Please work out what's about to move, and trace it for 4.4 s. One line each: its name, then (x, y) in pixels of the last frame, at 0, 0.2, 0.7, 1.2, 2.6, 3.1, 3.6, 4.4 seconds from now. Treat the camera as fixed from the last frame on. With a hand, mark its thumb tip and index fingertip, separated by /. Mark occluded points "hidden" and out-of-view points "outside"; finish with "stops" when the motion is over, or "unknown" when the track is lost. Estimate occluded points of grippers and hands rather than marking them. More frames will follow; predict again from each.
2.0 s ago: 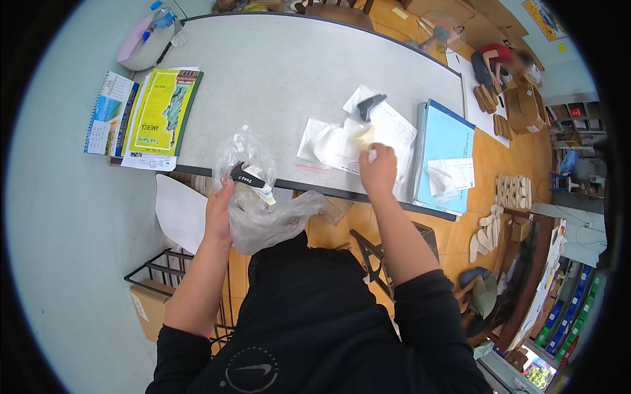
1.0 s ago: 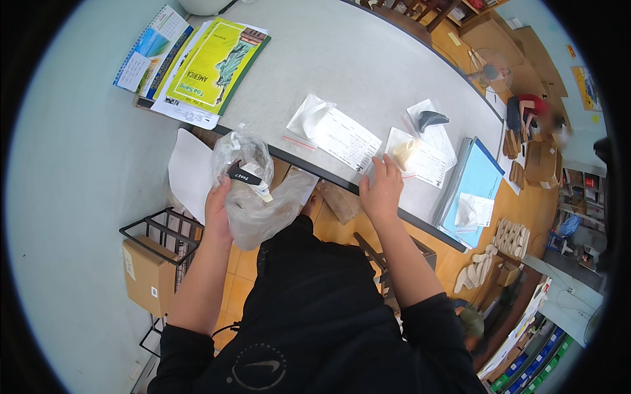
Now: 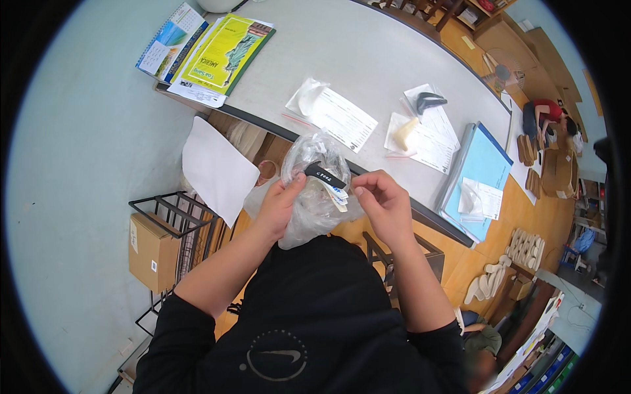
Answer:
crumpled clear plastic bag: (312, 197) (330, 208) (350, 226) (352, 232) (309, 205) (324, 209) (316, 208) (322, 210)
bunch of heel pieces with black one on top: (324, 176) (348, 186) (361, 204) (365, 206) (301, 189) (320, 190) (310, 189) (321, 191)
cream curved heel piece: (338, 202) (357, 218) (370, 232) (388, 203) (395, 179) (453, 183) (455, 166) (432, 179)
left hand: (302, 175)/(315, 173) (325, 185)/(336, 188) (342, 196)/(353, 199) (354, 213)/(365, 207) (293, 194)/(302, 184) (314, 194)/(322, 185) (306, 194)/(315, 186) (312, 193)/(321, 189)
right hand: (359, 191)/(355, 184) (369, 218)/(368, 205) (382, 237)/(385, 221) (389, 211)/(392, 207) (412, 173)/(413, 172) (473, 194)/(471, 192) (474, 178)/(472, 177) (454, 186)/(453, 183)

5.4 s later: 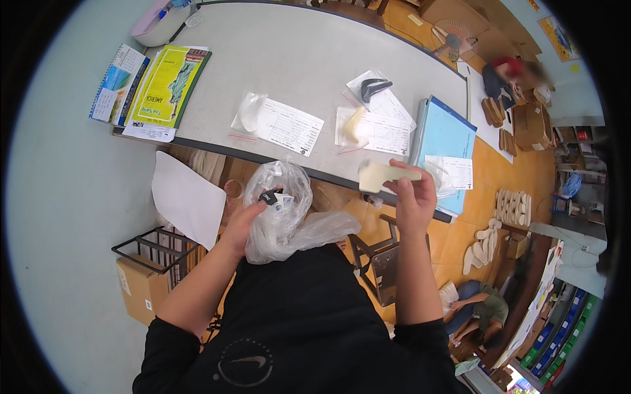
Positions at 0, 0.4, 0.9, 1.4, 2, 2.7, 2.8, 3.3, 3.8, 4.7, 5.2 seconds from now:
crumpled clear plastic bag: (281, 217) (293, 217) (290, 214) (289, 217) (287, 216) (290, 215) (292, 217) (296, 225) (306, 226) (309, 223) (321, 223)
bunch of heel pieces with black one on top: (270, 197) (280, 199) (278, 197) (277, 199) (277, 199) (278, 199) (280, 201) (286, 212) (300, 213) (305, 214) (312, 214)
cream curved heel piece: (377, 175) (379, 201) (375, 192) (392, 190) (407, 199) (418, 203) (428, 201) (464, 217) (447, 222) (397, 223) (413, 225)
left hand: (264, 203)/(278, 188) (274, 204)/(288, 187) (272, 205)/(283, 185) (271, 203)/(285, 188) (271, 203)/(285, 189) (271, 203)/(286, 190) (272, 205)/(286, 191) (280, 214)/(293, 202) (292, 216)/(303, 202) (300, 214)/(309, 202) (309, 214)/(317, 201)
right hand: (408, 175)/(406, 167) (386, 169)/(380, 170) (379, 170)/(376, 165) (388, 168)/(375, 165) (410, 177)/(377, 158) (423, 181)/(396, 163) (431, 181)/(411, 170) (473, 198)/(464, 186) (452, 200)/(443, 197) (400, 202)/(390, 204) (420, 207)/(415, 209)

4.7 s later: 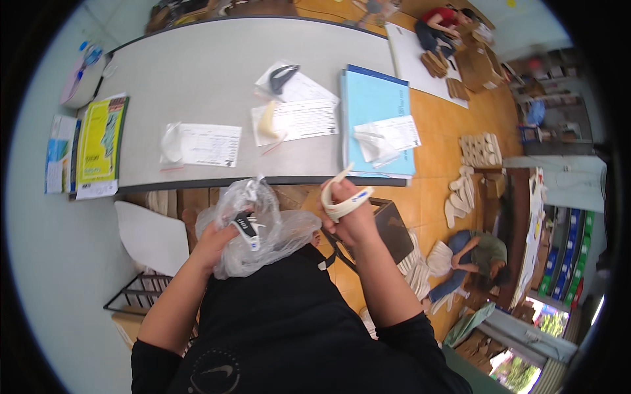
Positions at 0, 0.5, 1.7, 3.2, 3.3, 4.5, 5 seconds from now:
crumpled clear plastic bag: (252, 231) (263, 228) (271, 228) (319, 238) (325, 241) (396, 295) (394, 292)
bunch of heel pieces with black one on top: (246, 225) (251, 222) (260, 222) (310, 230) (316, 234) (388, 293) (386, 289)
cream curved heel piece: (337, 206) (359, 202) (370, 181) (387, 220) (392, 222) (435, 282) (433, 277)
left hand: (239, 226)/(247, 211) (246, 224)/(255, 208) (255, 223)/(262, 207) (307, 226)/(321, 211) (315, 231)/(328, 216) (410, 298)/(407, 274) (406, 292)/(405, 272)
right hand: (334, 184)/(324, 189) (360, 182)/(357, 185) (372, 166)/(374, 167) (393, 217)/(389, 205) (398, 220)/(395, 208) (429, 292)/(429, 283) (427, 290)/(424, 281)

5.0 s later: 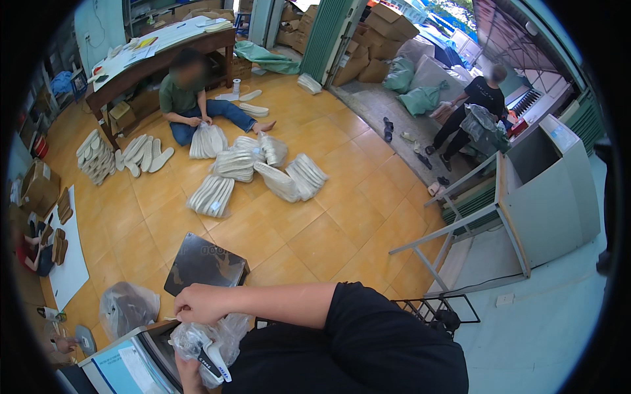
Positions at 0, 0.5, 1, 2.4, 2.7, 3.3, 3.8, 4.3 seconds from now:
crumpled clear plastic bag: (209, 345) (196, 340) (187, 346) (197, 307) (198, 291) (209, 282) (219, 266) hidden
bunch of heel pieces with black one on top: (210, 363) (192, 349) (176, 346) (199, 317) (208, 298) hidden hidden hidden
cream curved heel piece: (170, 320) (152, 315) (144, 327) hidden (169, 283) hidden hidden hidden
left hand: (198, 356)/(189, 330) (180, 350)/(178, 332) (169, 353)/(173, 334) (180, 321)/(188, 309) (185, 301)/(194, 290) (194, 258)/(202, 253) (205, 248)/(213, 245) (214, 242)/(220, 240)
right hand: (183, 319)/(181, 313) (178, 300)/(179, 299) (203, 324)/(205, 320) (479, 15)/(479, 9) (518, 50)/(520, 37) (292, 46)/(280, 23) (278, 176)/(269, 163) (338, 244)/(337, 245)

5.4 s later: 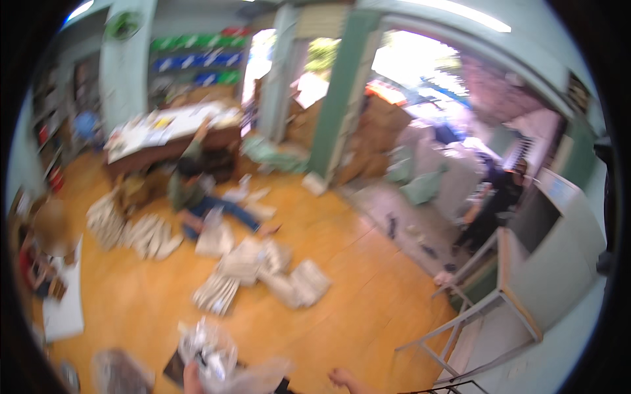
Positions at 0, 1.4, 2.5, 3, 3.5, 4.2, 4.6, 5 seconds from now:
crumpled clear plastic bag: (219, 360) outside outside outside outside outside hidden hidden
bunch of heel pieces with black one on top: hidden outside outside outside (285, 393) outside hidden hidden
cream curved heel piece: hidden hidden outside (217, 393) (232, 393) hidden hidden hidden

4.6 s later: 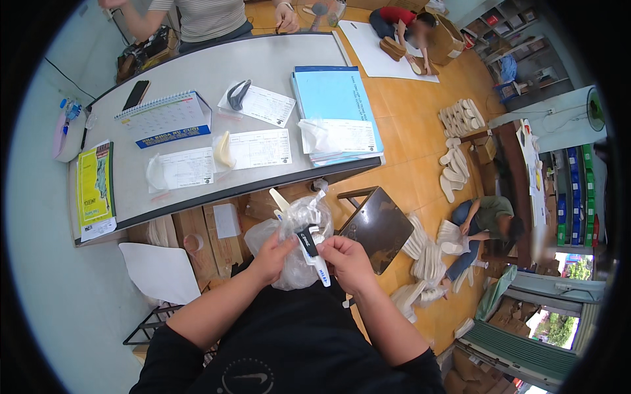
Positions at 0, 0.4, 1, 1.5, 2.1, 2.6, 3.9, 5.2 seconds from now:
crumpled clear plastic bag: (296, 244) (317, 225) (329, 228) (308, 234) (252, 236) (217, 268) (299, 247) (287, 236)
bunch of heel pieces with black one on top: (308, 241) (316, 219) (340, 220) (317, 231) (245, 225) (209, 271) (288, 218) (288, 210)
cream curved heel piece: (281, 202) (293, 185) (302, 191) (277, 202) (211, 216) (180, 267) hidden (250, 216)
white curved heel piece with blue label: (320, 266) (351, 234) (372, 239) (332, 250) (243, 246) (173, 180) (192, 180) (192, 180)
left hand: (296, 237)/(301, 224) (308, 216)/(318, 206) (328, 219)/(329, 207) (304, 231)/(308, 215) (234, 229)/(241, 215) (202, 275)/(202, 260) (280, 225)/(299, 218) (266, 217)/(276, 209)
right hand: (320, 244)/(318, 251) (348, 220)/(342, 226) (359, 214)/(355, 222) (340, 234)/(339, 239) (278, 241)/(279, 241) (201, 177)/(203, 175) (312, 222)/(311, 209) (320, 227)/(318, 226)

